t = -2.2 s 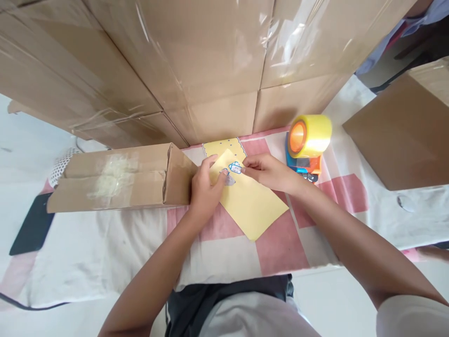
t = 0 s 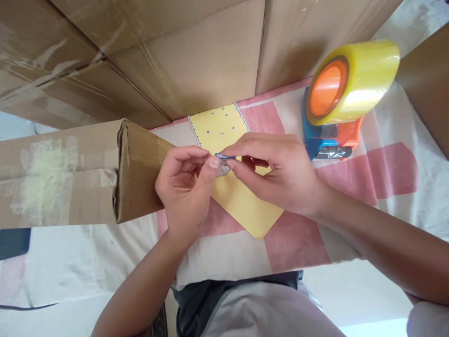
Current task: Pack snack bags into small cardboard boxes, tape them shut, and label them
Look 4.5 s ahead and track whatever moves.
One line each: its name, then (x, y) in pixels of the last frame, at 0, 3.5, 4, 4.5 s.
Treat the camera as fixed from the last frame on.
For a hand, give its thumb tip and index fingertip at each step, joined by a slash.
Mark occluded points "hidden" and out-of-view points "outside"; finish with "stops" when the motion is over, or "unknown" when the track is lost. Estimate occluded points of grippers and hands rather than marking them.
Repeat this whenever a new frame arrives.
taped small cardboard box: (77, 173) hidden hidden outside
left hand: (219, 156)/(212, 153) (136, 271)/(176, 219) (261, 208)/(268, 190) (260, 208)/(268, 191)

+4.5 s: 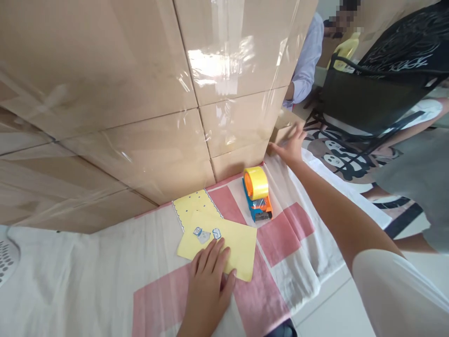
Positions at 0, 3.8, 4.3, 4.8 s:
small cardboard box with flaps: hidden (29, 316) (29, 316) (60, 297)
right hand: (271, 144)/(301, 119) (203, 271)/(200, 270) (207, 275)/(204, 276) (146, 247)/(148, 221)

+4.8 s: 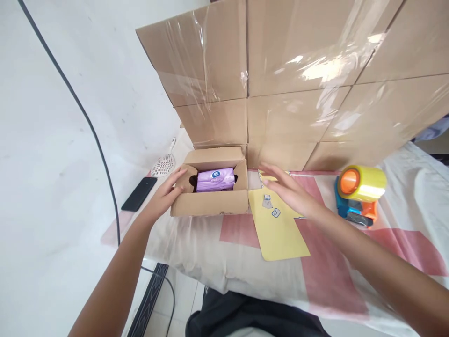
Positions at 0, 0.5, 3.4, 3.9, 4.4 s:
small cardboard box with flaps: (210, 184) (223, 205) (222, 187) stops
tape dispenser with yellow roll: (359, 194) (359, 194) (352, 196) (350, 196) hidden
left hand: (184, 184)/(186, 168) (200, 243)/(187, 193) (335, 226)/(332, 232) (329, 228)/(324, 236) (323, 236)/(317, 247)
right hand: (262, 180)/(259, 168) (255, 185)/(248, 183) (389, 182)/(349, 193) (386, 179)/(354, 195) unknown

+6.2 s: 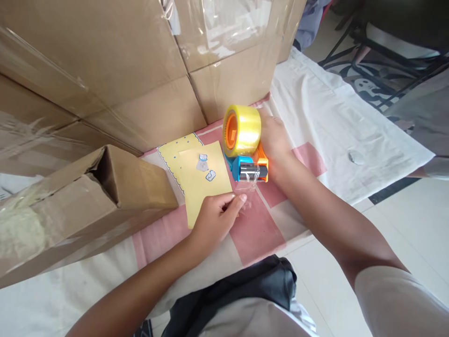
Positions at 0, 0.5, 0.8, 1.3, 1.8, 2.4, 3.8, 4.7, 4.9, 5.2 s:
small cardboard box with flaps: (77, 213) (77, 213) (77, 213) (77, 213) (77, 213) (77, 213) (77, 213) (63, 223) stops
tape dispenser with yellow roll: (244, 143) (240, 159) (246, 148) (254, 132) (242, 128) stops
strip of clear tape: (245, 190) (232, 191) (223, 191) (206, 192) (40, 321) outside outside outside outside (5, 223)
left hand: (243, 194)/(242, 213) (236, 194)/(230, 206) (231, 193)/(227, 205) (215, 189)/(221, 202) (154, 259)/(162, 268) (43, 275)/(80, 257) (7, 236)/(36, 229) (1, 237)/outside (25, 229)/outside (61, 219)/(35, 207)
right hand: (253, 99)/(254, 125) (227, 119)/(240, 140) unknown

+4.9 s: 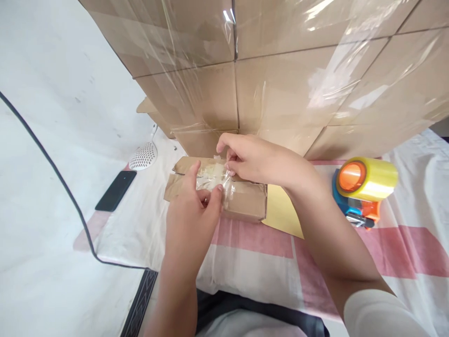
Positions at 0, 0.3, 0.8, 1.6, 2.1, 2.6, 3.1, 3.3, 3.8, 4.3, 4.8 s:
small cardboard box with flaps: (216, 189) (216, 189) (217, 187) (223, 181) stops
plain yellow sticker sheet: (283, 211) (283, 211) (283, 211) (288, 208) (309, 220) (313, 245) (309, 242) (306, 236) (314, 236) (311, 234) (307, 231)
small blue envelope sticker: (292, 196) (292, 196) (292, 196) (292, 196) (292, 196) (292, 196) (292, 196) (292, 196) (292, 196) (290, 201) (287, 207)
left hand: (219, 186)/(199, 163) (226, 189)/(211, 173) (229, 216)/(221, 193) (315, 252)/(300, 224) (312, 238)/(306, 218) (290, 212)/(285, 203) (289, 214)/(287, 208) (286, 213)/(285, 203) (298, 225)/(299, 204) (297, 222)/(307, 224) (289, 210)/(287, 206)
right hand: (232, 166)/(220, 158) (234, 174)/(225, 164) (272, 158)/(275, 145) (299, 190)/(302, 178) (306, 187)/(312, 190) (297, 206)/(290, 189) (297, 204)/(287, 186) (297, 201)/(288, 184) (299, 198)/(290, 184) (299, 196)/(293, 180) (296, 211)/(298, 214)

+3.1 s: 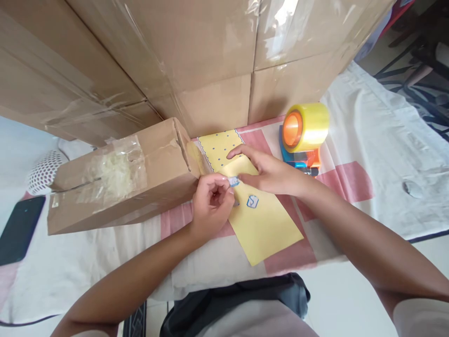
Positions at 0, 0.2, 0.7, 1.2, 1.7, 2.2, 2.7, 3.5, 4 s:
small cardboard box with flaps: (125, 178) (125, 178) (125, 178) (125, 178) (125, 178) (125, 178) (134, 177) (137, 180) (139, 183)
plain yellow sticker sheet: (260, 211) (259, 204) (261, 204) (259, 203) (254, 201) stops
small blue envelope sticker: (253, 201) (253, 201) (253, 201) (243, 192) (234, 182) (233, 182) (210, 166) (199, 184) (201, 185)
left hand: (232, 190)/(226, 184) (231, 189)/(226, 179) (247, 198)/(240, 176) (242, 196)/(250, 195) (230, 187)/(225, 183) unknown
right hand: (242, 175)/(230, 158) (245, 171)/(234, 155) (241, 169)/(232, 154) (245, 166)/(237, 149) (232, 186)/(237, 189) (248, 175)/(233, 177) (217, 163)/(211, 167) (199, 180)/(191, 153) (197, 187)/(208, 163)

